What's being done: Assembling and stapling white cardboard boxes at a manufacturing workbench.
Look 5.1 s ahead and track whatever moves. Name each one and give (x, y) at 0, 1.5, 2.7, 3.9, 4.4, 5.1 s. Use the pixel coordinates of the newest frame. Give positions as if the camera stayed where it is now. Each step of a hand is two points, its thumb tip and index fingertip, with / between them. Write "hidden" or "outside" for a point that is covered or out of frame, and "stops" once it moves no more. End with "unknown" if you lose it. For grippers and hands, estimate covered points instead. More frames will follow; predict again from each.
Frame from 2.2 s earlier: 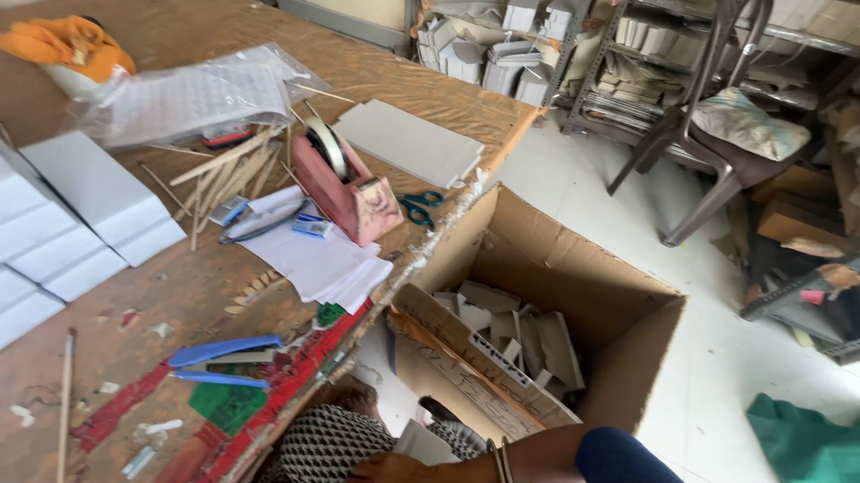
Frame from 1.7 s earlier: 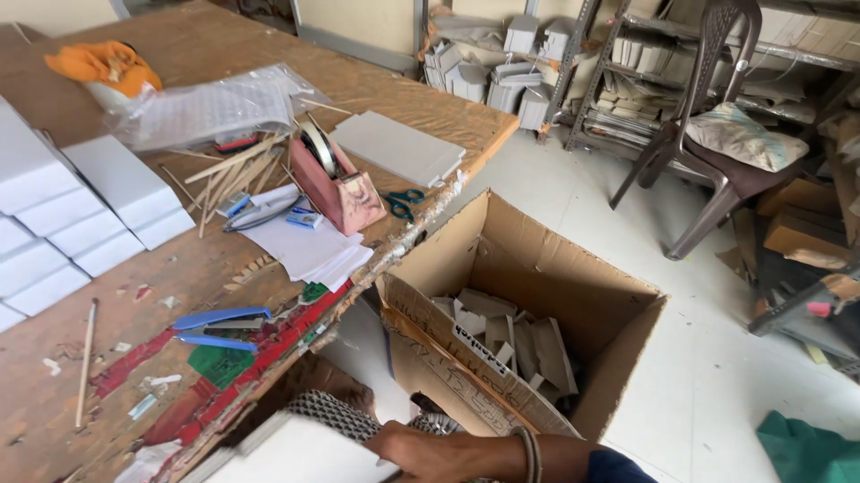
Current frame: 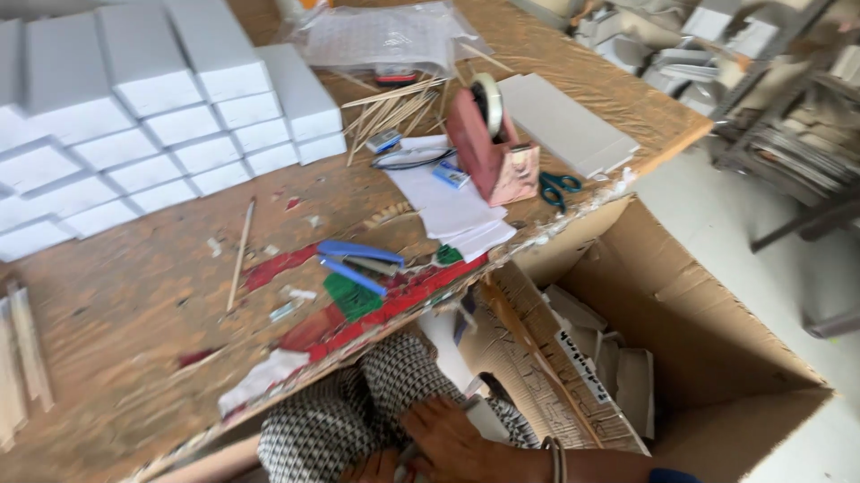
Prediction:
blue stapler: (359, 264) (359, 264) (359, 264) (455, 314) outside (448, 426)
stack of flat white box blanks: (481, 423) outside stops
white cardboard box: hidden (372, 378) outside outside outside outside
right hand: (416, 470)/(407, 428) (413, 413)/(405, 369) (498, 453)/(482, 473) (473, 320)/(441, 279) outside (436, 467)/(412, 386)

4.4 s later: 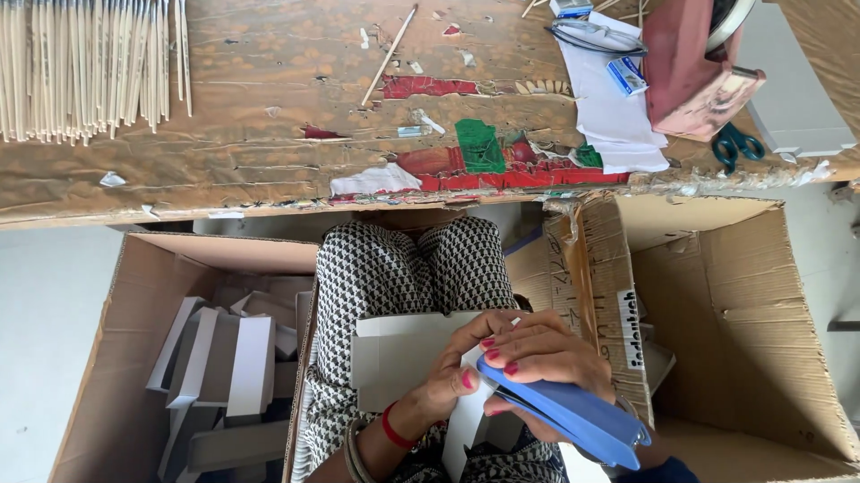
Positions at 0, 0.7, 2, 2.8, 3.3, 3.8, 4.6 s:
blue stapler: (564, 413) (577, 306) (530, 131) (530, 131) (530, 131) (596, 186) (554, 412)
white cardboard box: (473, 409) (484, 387) (468, 325) (499, 369) (477, 358) (477, 386) (475, 447)
left hand: (476, 380)/(514, 341) (473, 397)/(491, 344) (463, 345)/(441, 287) (487, 380)/(474, 363) (445, 369)/(472, 366) unknown
right hand: (483, 417)/(519, 369) (530, 341)/(548, 261) (510, 352)/(500, 295) (563, 341)/(542, 349) (504, 200)/(521, 164) (603, 198)/(568, 160) (487, 442)/(507, 386)

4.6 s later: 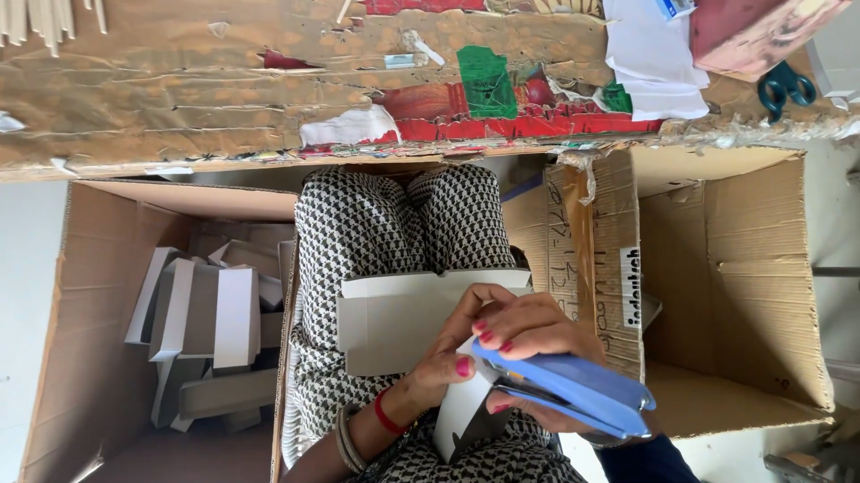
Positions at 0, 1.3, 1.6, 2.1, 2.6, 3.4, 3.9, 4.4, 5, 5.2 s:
blue stapler: (564, 389) (526, 59) (526, 59) (526, 59) (526, 59) (526, 59) (526, 59) (526, 59) (516, 39) (537, 46)
white cardboard box: (470, 409) (561, 334) (692, 353) stops
white cardboard box: hidden hidden (438, 316) (436, 312) (456, 318) (425, 237) (456, 282) (453, 314) (435, 303) (456, 310)
left hand: (466, 367)/(507, 303) (480, 360)/(489, 280) (416, 287)/(409, 266) (423, 324)/(422, 290) (430, 312)/(433, 310) (417, 280)/(373, 217) unknown
right hand: (486, 414)/(512, 359) (665, 303)/(638, 275) (769, 328)/(824, 319) (452, 335)/(450, 293) (465, 260)/(449, 284) (461, 296)/(490, 217) (509, 305)/(467, 273) (543, 274)/(519, 278) (500, 81)/(544, 18) (547, 79)/(550, 21)

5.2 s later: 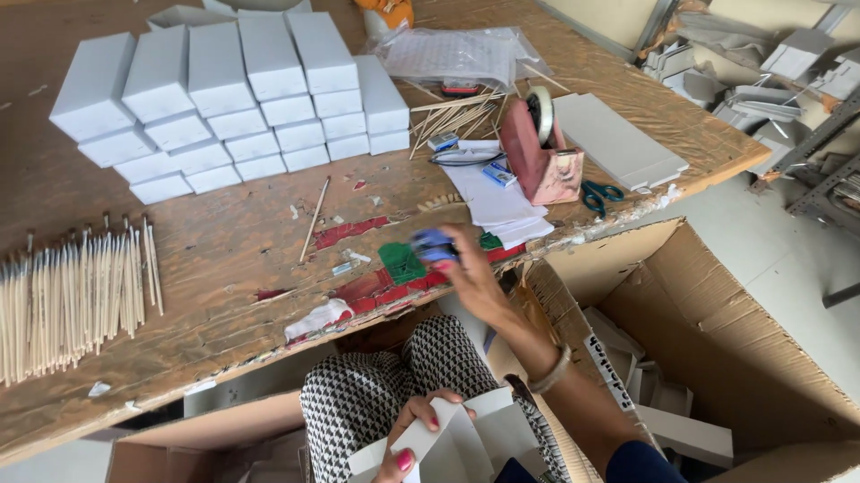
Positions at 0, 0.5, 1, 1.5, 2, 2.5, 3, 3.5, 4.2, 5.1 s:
blue stapler: (433, 247) (492, 456) (501, 422) (473, 334) (455, 240) (455, 240) (455, 240) (455, 240) (524, 338) (533, 460)
white cardboard box: (441, 449) outside (462, 481) (464, 470) (458, 450) (453, 433) (481, 467) (471, 482) outside outside
left hand: (409, 446)/(431, 426) (438, 455)/(464, 413) (416, 452)/(447, 382) (429, 468)/(449, 416) unknown
right hand: (449, 261)/(441, 229) outside/(464, 423) (470, 462)/(485, 398) (468, 378)/(453, 321) (446, 341)/(454, 269) (477, 426)/(454, 383) (529, 416)/(505, 428) (456, 338)/(461, 320) (530, 350)/(505, 313) (490, 472)/(506, 433)

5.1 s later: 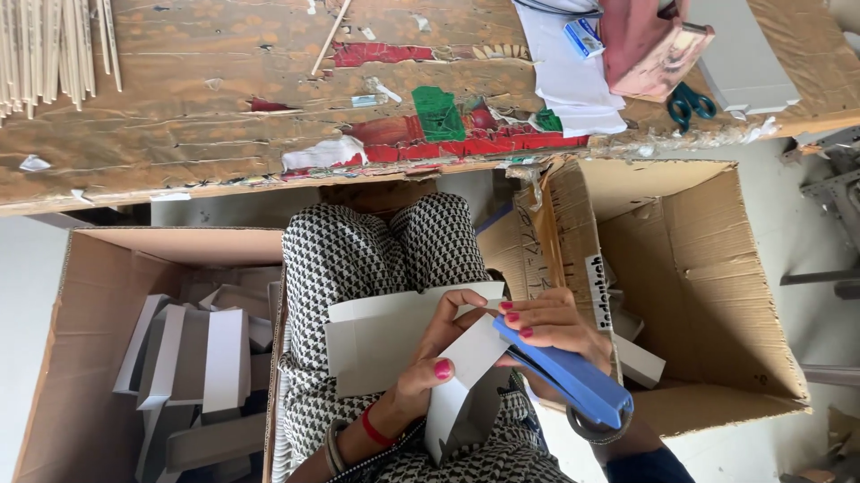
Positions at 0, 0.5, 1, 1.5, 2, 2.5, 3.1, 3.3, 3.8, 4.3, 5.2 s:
blue stapler: (564, 372) (482, 104) (495, 107) (495, 107) (495, 107) (495, 107) (495, 107) (495, 107) (495, 107) (495, 107) (588, 325)
white cardboard box: (465, 386) (463, 350) (607, 301) (642, 307) stops
white cardboard box: hidden hidden hidden (435, 338) (433, 325) (472, 335) (411, 263) (445, 290) (455, 333) (451, 342) (476, 361)
left hand: (448, 364)/(483, 303) (425, 336)/(467, 316) (469, 316)/(475, 306) (413, 319)/(417, 298) (413, 347)/(419, 323) (424, 327)/(435, 319) (410, 291)/(376, 243) (451, 329)/(411, 274) (428, 359)/(419, 343) (418, 333)/(446, 319) (457, 331)/(484, 300)
right hand: (495, 367)/(529, 337) (497, 144)/(506, 80) (725, 314)/(721, 267) (449, 330)/(450, 297) (452, 345)/(443, 327) (479, 276)/(446, 298) (461, 336)/(454, 265) (484, 312)/(475, 241) (522, 325)/(492, 333) (477, 296)/(482, 295) (530, 346)/(549, 272)

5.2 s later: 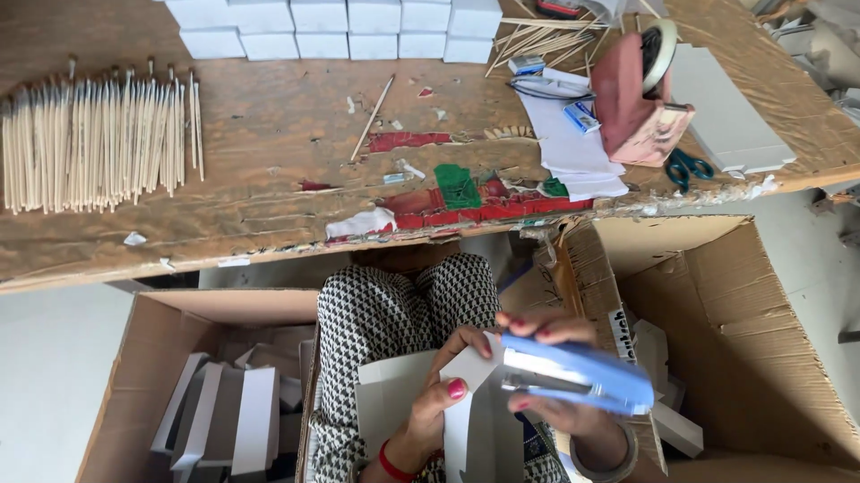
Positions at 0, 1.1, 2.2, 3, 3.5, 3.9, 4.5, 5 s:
blue stapler: (575, 374) (511, 223) (493, 161) (493, 161) (566, 207) (517, 398) (547, 386) (520, 208)
white cardboard box: (478, 413) (471, 412) (480, 391) (468, 416) (475, 410) (472, 436) (474, 422) (471, 420)
left hand: (458, 383)/(485, 353) (451, 408)/(462, 351) (463, 370)/(461, 353) (423, 352)/(453, 347) (443, 355)/(468, 341) (459, 387)/(487, 359) (454, 383)/(484, 334) (436, 369)/(473, 347)
right hand: (526, 396)/(539, 325) (493, 267)/(501, 190) (526, 355)/(502, 353) (480, 274)/(482, 265) (562, 226)/(536, 191) (465, 419)/(491, 371) (492, 393)/(524, 356) (497, 249)/(512, 180)

